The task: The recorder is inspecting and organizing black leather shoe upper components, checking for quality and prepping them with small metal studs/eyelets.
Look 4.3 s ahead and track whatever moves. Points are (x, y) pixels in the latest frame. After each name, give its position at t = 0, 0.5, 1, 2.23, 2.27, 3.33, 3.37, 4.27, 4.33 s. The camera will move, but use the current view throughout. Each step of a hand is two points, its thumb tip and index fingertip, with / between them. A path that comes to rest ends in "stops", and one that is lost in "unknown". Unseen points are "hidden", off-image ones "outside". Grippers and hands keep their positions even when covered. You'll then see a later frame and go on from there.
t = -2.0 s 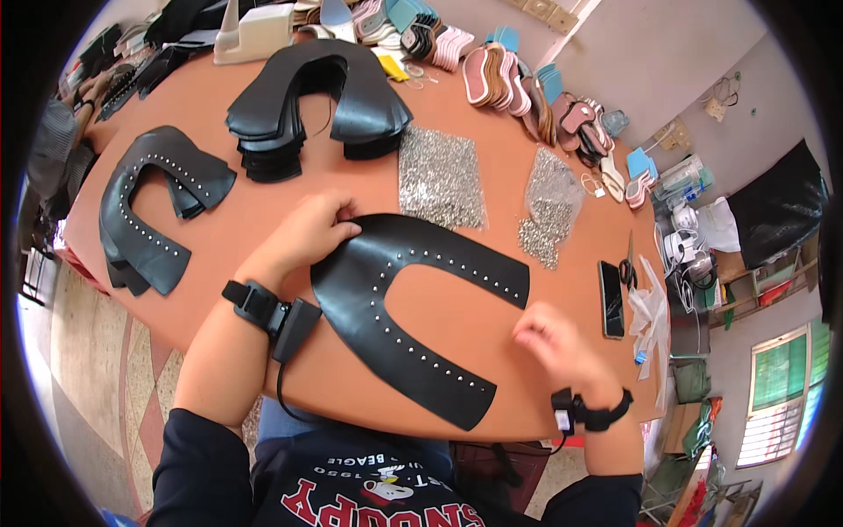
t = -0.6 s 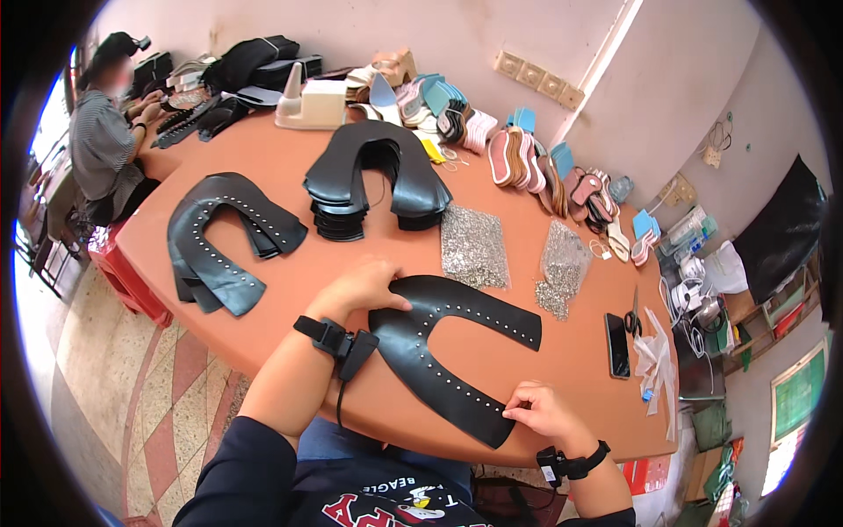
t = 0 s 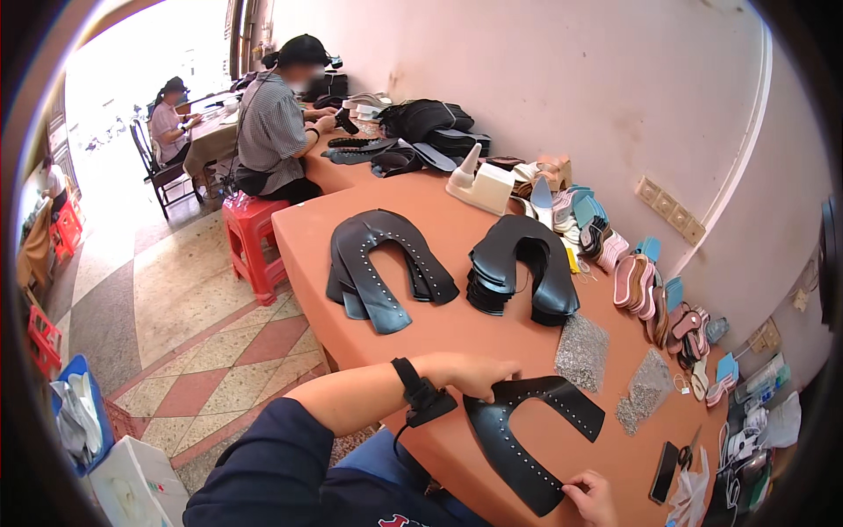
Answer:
studded black U-shaped leather upper: (490, 412) (407, 273) (385, 221) (375, 215) stops
plain black U-shaped leather upper: (524, 227) (524, 227) (524, 227) (524, 227) (524, 227) (532, 228) (532, 227) (539, 295) (551, 312)
left hand: (494, 394)/(516, 377) (398, 250)/(410, 245) (391, 198)/(378, 174) (388, 320)/(393, 313) (399, 315)/(404, 307) (491, 256)/(486, 249) (494, 256)/(489, 252) (521, 306)/(526, 263) (530, 316)/(539, 290)
right hand: (566, 487)/(568, 486) (572, 488)/(575, 488) (577, 487)/(577, 488) (579, 486)/(578, 487) (579, 486)/(578, 487) (591, 479)/(588, 481) (594, 471)/(591, 473) (649, 336)/(643, 320) (675, 354)/(673, 336)

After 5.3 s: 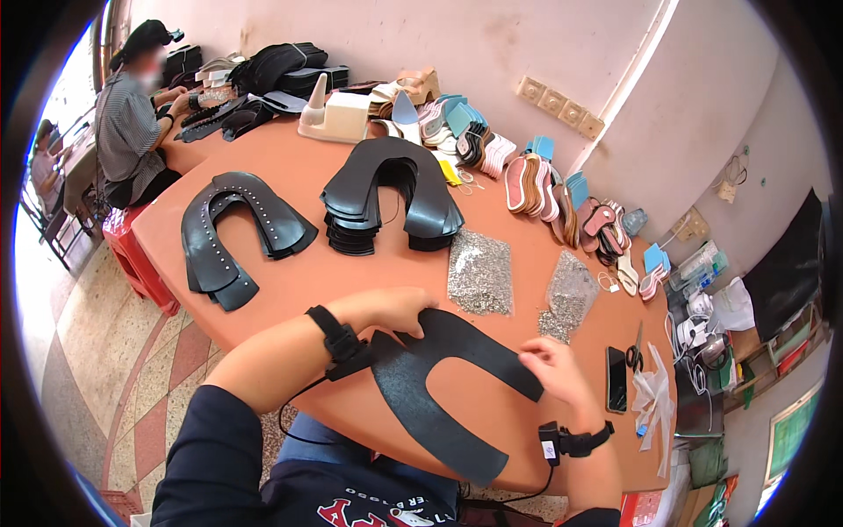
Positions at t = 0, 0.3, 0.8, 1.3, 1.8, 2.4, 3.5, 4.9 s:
plain black U-shaped leather upper: (411, 358) (420, 355) (419, 362) (402, 341) (399, 342) (400, 342) (399, 354) (410, 332)
left hand: (421, 335)/(429, 316) (441, 318)/(444, 308) (447, 338)/(452, 322) (426, 313)/(427, 301) (421, 309)/(422, 297) (424, 309)/(425, 296) (466, 340)/(485, 300) (512, 353)/(518, 339)
right hand: (529, 355)/(530, 342) (485, 333)/(486, 329) (476, 324)/(476, 319) (530, 362)/(530, 359) (522, 364)/(524, 362) (520, 365)/(523, 364) (527, 364)/(550, 337) (519, 362)/(535, 347)

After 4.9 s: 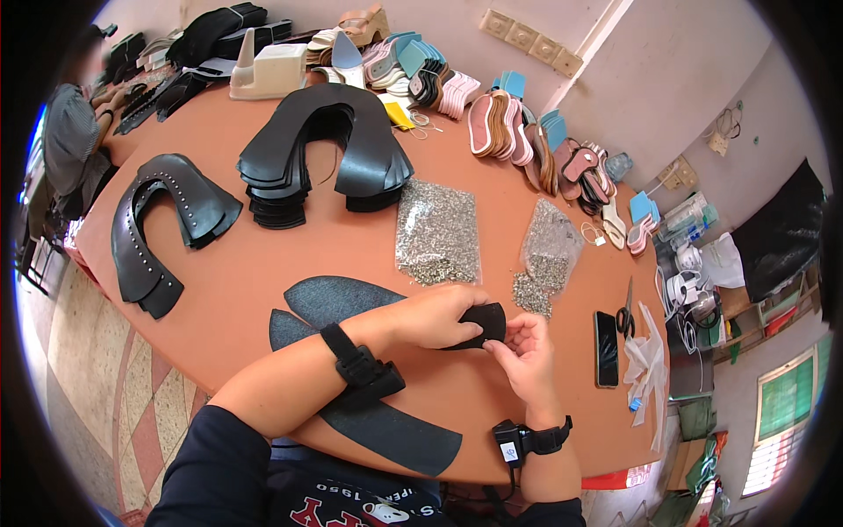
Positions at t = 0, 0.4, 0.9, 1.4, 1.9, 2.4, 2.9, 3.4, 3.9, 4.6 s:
plain black U-shaped leather upper: (353, 316) (352, 314) (356, 311) (337, 307) (319, 314) (314, 306) stops
small silver metal stud: hidden hidden hidden (475, 360) (462, 369) (469, 318) (473, 316) (476, 313) (480, 310) (467, 321)
left hand: (479, 334)/(486, 315) (479, 342)/(485, 314) (479, 339)/(490, 309) (436, 341)/(447, 315) (419, 349)/(430, 323) (431, 316)/(431, 297) (444, 301)/(433, 286) (448, 306)/(439, 288) (444, 311)/(439, 295) (446, 320)/(444, 291)
right hand: (489, 341)/(508, 323) (487, 347)/(509, 334) (487, 345)/(508, 337) (496, 342)/(503, 328) (455, 286)/(458, 282) (480, 321)/(480, 313) (469, 315)/(476, 310) (463, 318)/(468, 312) (465, 317)/(500, 300) (451, 326)/(485, 302)

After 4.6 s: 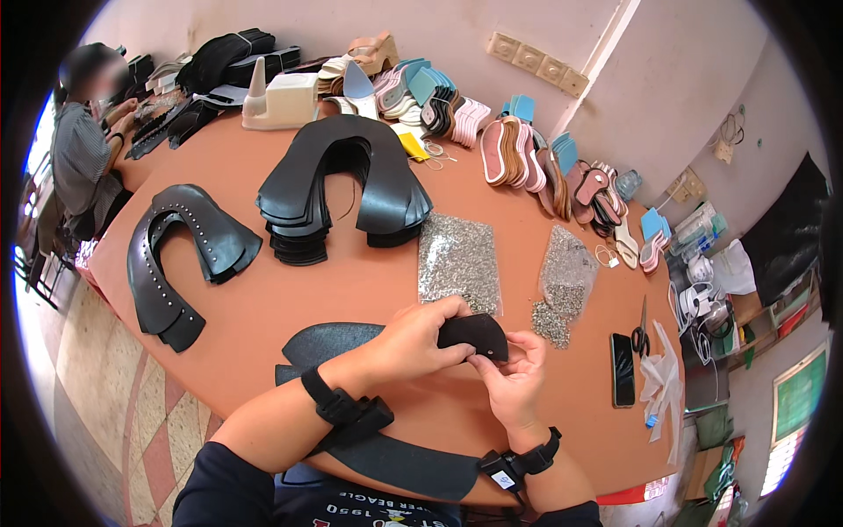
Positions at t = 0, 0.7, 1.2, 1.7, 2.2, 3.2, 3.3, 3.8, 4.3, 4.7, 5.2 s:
right hand: (474, 358)/(506, 333) (470, 359)/(489, 335) (469, 362)/(480, 340) (474, 361)/(495, 345) (477, 355)/(478, 352) (476, 353)/(479, 348) (475, 353)/(478, 348) (465, 360)/(482, 354) (462, 357)/(491, 347) (464, 361)/(497, 350) (463, 363)/(497, 354)

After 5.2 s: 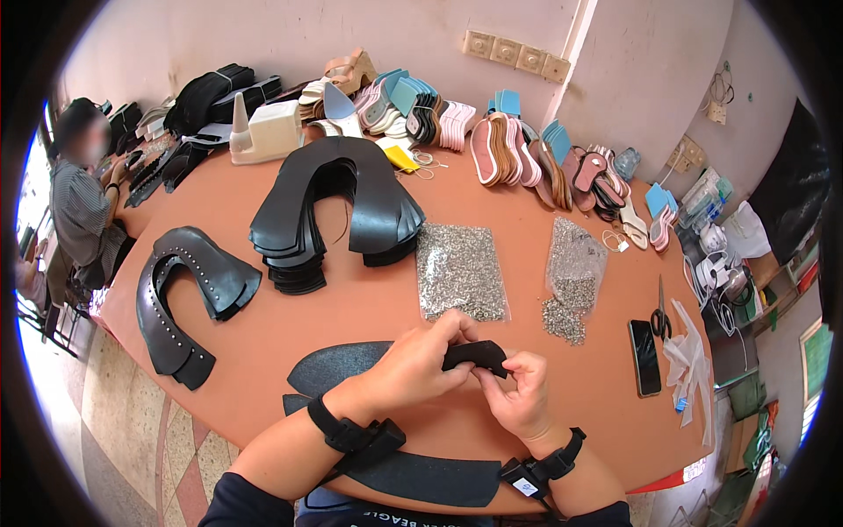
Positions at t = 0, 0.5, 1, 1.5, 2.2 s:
small silver metal stud: hidden hidden (502, 399) (499, 365) (504, 365)
small silver metal stud: hidden hidden (488, 398) (485, 367) (488, 368)
left hand: (469, 367)/(469, 336) (460, 374)/(469, 342) (455, 382)/(463, 360) (458, 362)/(459, 347) (457, 360)/(453, 350)
right hand: (473, 374)/(506, 361) (482, 372)/(507, 343) (493, 324)/(493, 318) (498, 317)/(500, 318) (512, 303)/(508, 300)

